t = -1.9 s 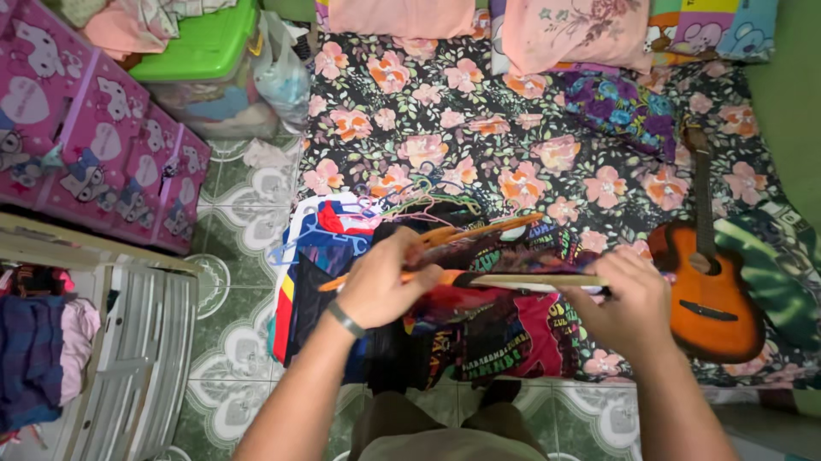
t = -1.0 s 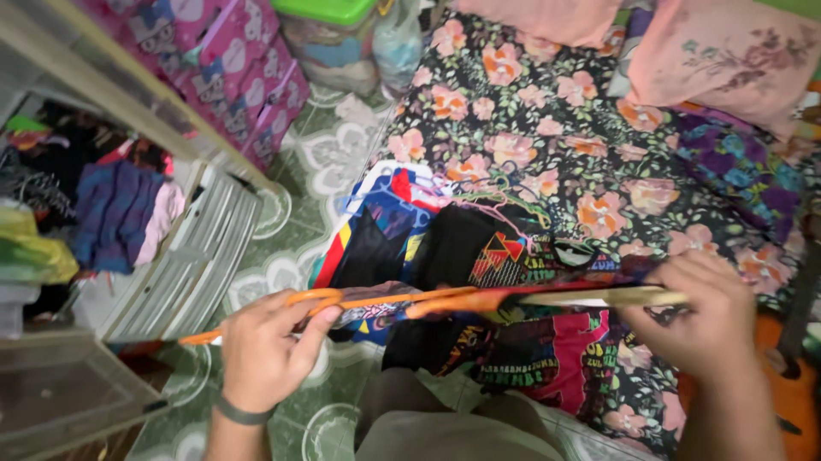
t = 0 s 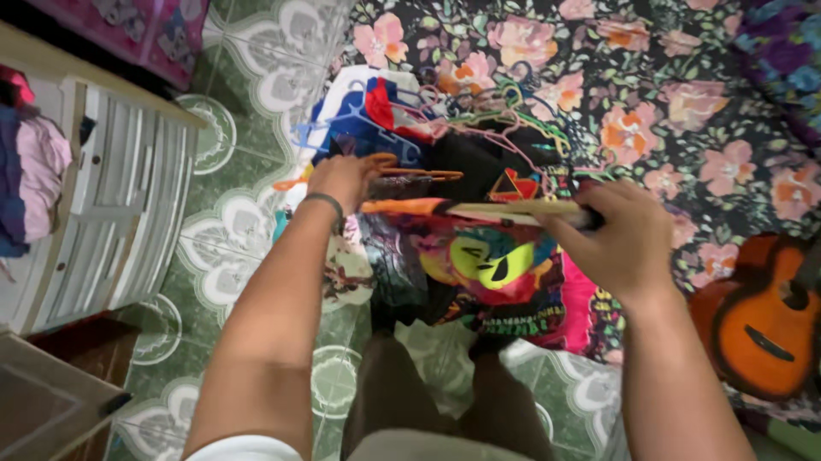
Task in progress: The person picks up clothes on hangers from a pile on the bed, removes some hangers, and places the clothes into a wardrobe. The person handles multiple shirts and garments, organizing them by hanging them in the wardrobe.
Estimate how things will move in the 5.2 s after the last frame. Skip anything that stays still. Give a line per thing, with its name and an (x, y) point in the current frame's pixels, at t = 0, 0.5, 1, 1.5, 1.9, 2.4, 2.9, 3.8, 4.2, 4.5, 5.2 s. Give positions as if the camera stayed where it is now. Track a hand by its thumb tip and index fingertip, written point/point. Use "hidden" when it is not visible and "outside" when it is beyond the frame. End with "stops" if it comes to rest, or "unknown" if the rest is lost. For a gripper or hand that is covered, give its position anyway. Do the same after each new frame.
paisley and floral garments on orange hanger: (366, 250) (370, 240) (348, 207) stops
bright multicolored shirts on beige hangers: (477, 246) (489, 230) (558, 237) (573, 240) (572, 223) (565, 217) (569, 224) (613, 260) (597, 259) (603, 252) (572, 245)
black shirt with small Zumba lettering on green hanger: (545, 292) (545, 292) (545, 292) (545, 292) (545, 292) (564, 251) (582, 260) (578, 263) (558, 285) (575, 263) (529, 252)
black shirt with large colorful letters on pink hanger: hidden hidden hidden hidden hidden hidden (678, 212) (678, 212) (678, 212) (678, 212) (616, 203)
left hand: (374, 174)/(372, 173) (390, 151)/(385, 134) (542, 236)/(548, 220) (548, 225)/(553, 217) (557, 205)/(554, 199) (551, 200)/(548, 192) (559, 212)/(552, 206) (621, 249)/(624, 238) (607, 244)/(598, 226) (609, 237)/(596, 223) (571, 237)/(565, 223)
right hand: (550, 217)/(576, 211) (554, 223)/(577, 217) (596, 257)/(615, 233) (649, 229)/(651, 225) (606, 215)/(619, 199) (609, 197)/(623, 173) (618, 207)/(623, 204) (651, 263)/(659, 250) (649, 274)/(652, 242) (641, 210)/(638, 206) (592, 208)/(625, 179)

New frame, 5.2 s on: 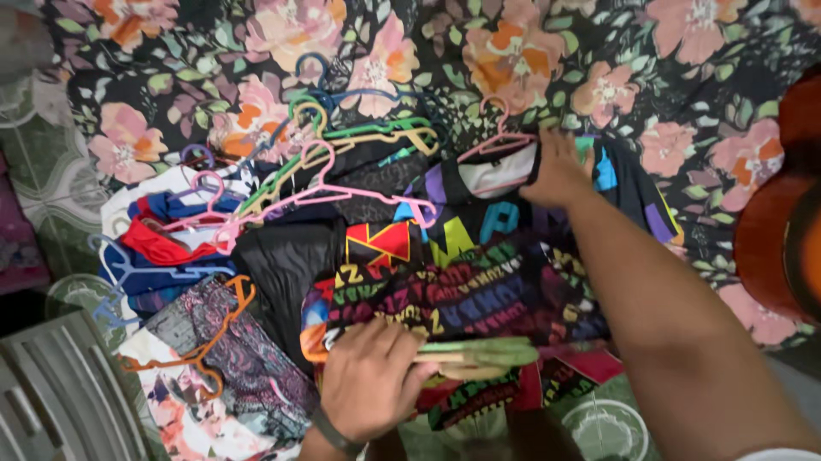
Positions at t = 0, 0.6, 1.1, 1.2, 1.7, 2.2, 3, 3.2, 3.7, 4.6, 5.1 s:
bright multicolored shirts on beige hangers: (443, 384) (461, 394) outside outside outside hidden hidden hidden hidden hidden hidden
black shirt with small Zumba lettering on green hanger: (462, 301) (510, 324) (570, 394) (564, 410) outside outside hidden hidden hidden hidden hidden
black shirt with large colorful letters on pink hanger: (520, 211) (571, 273) hidden hidden hidden hidden hidden hidden hidden hidden hidden
left hand: (437, 367)/(418, 340) (452, 376)/(428, 359) outside/(427, 432) outside unknown
right hand: (521, 191)/(545, 124) (558, 202)/(560, 190) (604, 312)/(607, 288) (610, 366)/(623, 329) unknown

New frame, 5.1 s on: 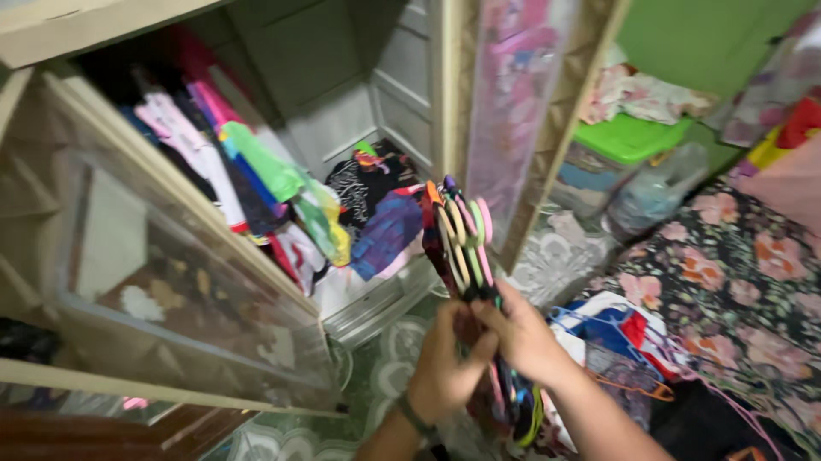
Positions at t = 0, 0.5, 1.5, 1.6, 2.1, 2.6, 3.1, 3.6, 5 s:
bright multicolored shirts on beige hangers: (446, 262) (344, 193) (302, 78) (301, 80) (297, 106) (283, 119) (275, 112) (190, 4) (190, 4)
black shirt with small Zumba lettering on green hanger: (488, 346) (418, 286) (358, 143) (358, 149) (347, 150) (330, 148) (314, 139) (310, 145) (284, 100)
black shirt with large colorful letters on pink hanger: (517, 391) (424, 290) (390, 152) (388, 160) (369, 143) (353, 139) (339, 132) (326, 128) (345, 116)
left hand: (493, 337)/(470, 310) (399, 243)/(394, 230) (255, 94)/(234, 69) (254, 91)/(234, 67) (244, 95)/(228, 79) (218, 79)/(211, 74) (227, 67)/(221, 69) (284, 84)/(277, 85) (221, 44)/(210, 33)
right hand: (477, 306)/(469, 298) (397, 222)/(393, 223) (343, 118)/(340, 117) (342, 115)/(341, 110) (308, 84)/(305, 90) (283, 77)/(280, 83) (270, 66)/(271, 74) (260, 56)/(265, 74) (314, 63)/(313, 78)

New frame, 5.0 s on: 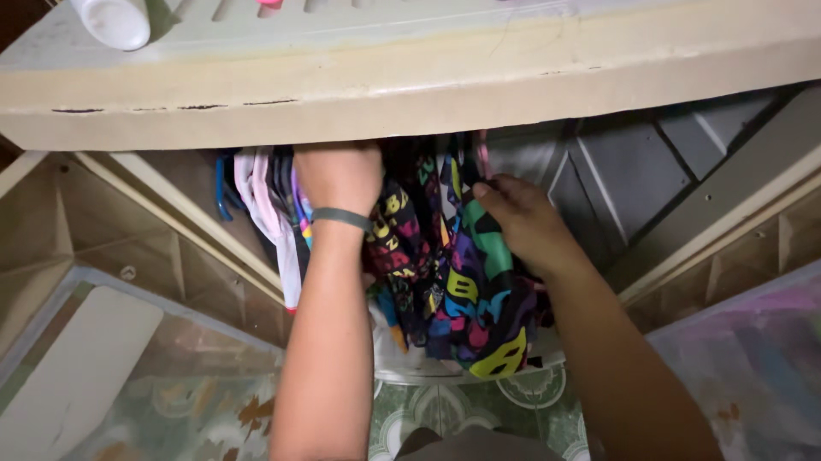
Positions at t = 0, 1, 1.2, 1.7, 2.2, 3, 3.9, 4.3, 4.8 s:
black shirt with small Zumba lettering on green hanger: (400, 243) (358, 252) stops
black shirt with large colorful letters on pink hanger: (481, 275) (407, 237) (412, 239) (400, 243) (362, 233) (393, 232) (402, 259) (407, 267) (409, 264)
left hand: (362, 128)/(355, 107) (334, 157)/(326, 141) (339, 160)/(328, 144) (361, 223)/(337, 195) (383, 289)/(371, 251) (381, 327)/(383, 300) (421, 335)/(416, 317) (401, 319)/(388, 267) (390, 314)/(401, 304)
right hand: (479, 189)/(470, 194) (384, 91)/(389, 70) (378, 112)/(381, 91) (380, 120)/(382, 108) (347, 141)/(345, 136) (376, 277)/(368, 277) (377, 143)/(377, 144) (381, 163)/(376, 164) (436, 273)/(421, 269)

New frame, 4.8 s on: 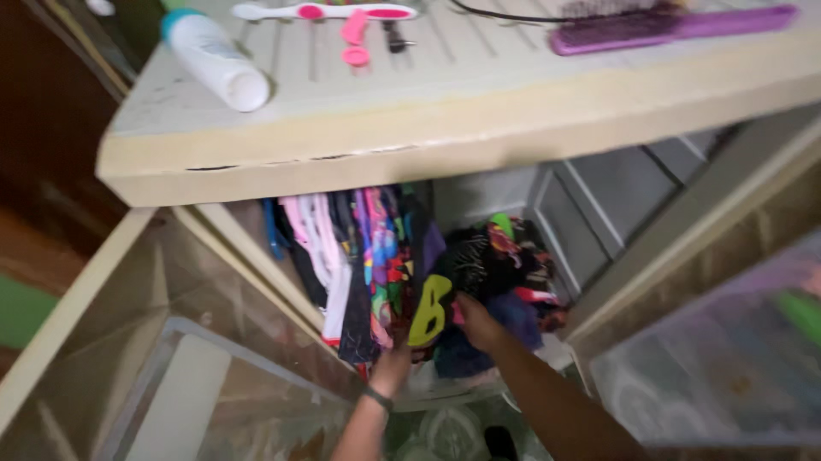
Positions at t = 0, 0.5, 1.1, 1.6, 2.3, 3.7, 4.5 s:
black shirt with large colorful letters on pink hanger: (434, 284) (419, 268) (419, 268) (419, 268) (419, 268) hidden hidden
left hand: (417, 336)/(423, 325) (454, 361)/(470, 357) outside outside outside outside outside
right hand: (457, 291)/(440, 288) (620, 418)/(590, 392) outside outside outside outside outside

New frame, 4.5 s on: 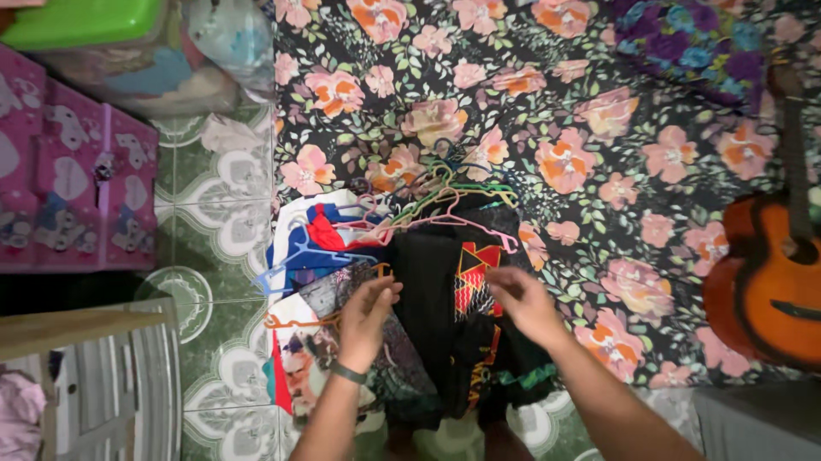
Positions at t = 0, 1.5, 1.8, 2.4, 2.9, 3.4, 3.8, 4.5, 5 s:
paisley and floral garments on orange hanger: (333, 339) (333, 339) (333, 339) (333, 339) (333, 339) (333, 339) (333, 339) (333, 339) (351, 336)
black pants with red pattern on pink hanger: (452, 307) (496, 312) (619, 239) (718, 366) (605, 338) (612, 293) (614, 287) stops
left hand: (388, 292)/(391, 279) (425, 300)/(427, 291) (489, 297)/(480, 274) (657, 401)/(651, 361) (588, 289)/(567, 274) (589, 280)/(585, 271) (516, 293)/(511, 285) (336, 307)/(314, 280) (327, 326)/(327, 314)
right hand: (492, 289)/(488, 275) (624, 274)/(644, 266) (810, 297)/outside outside (713, 293)/(715, 295) (654, 238)/(660, 223) (563, 294)/(560, 285) (417, 322)/(413, 316) (376, 318)/(360, 291)

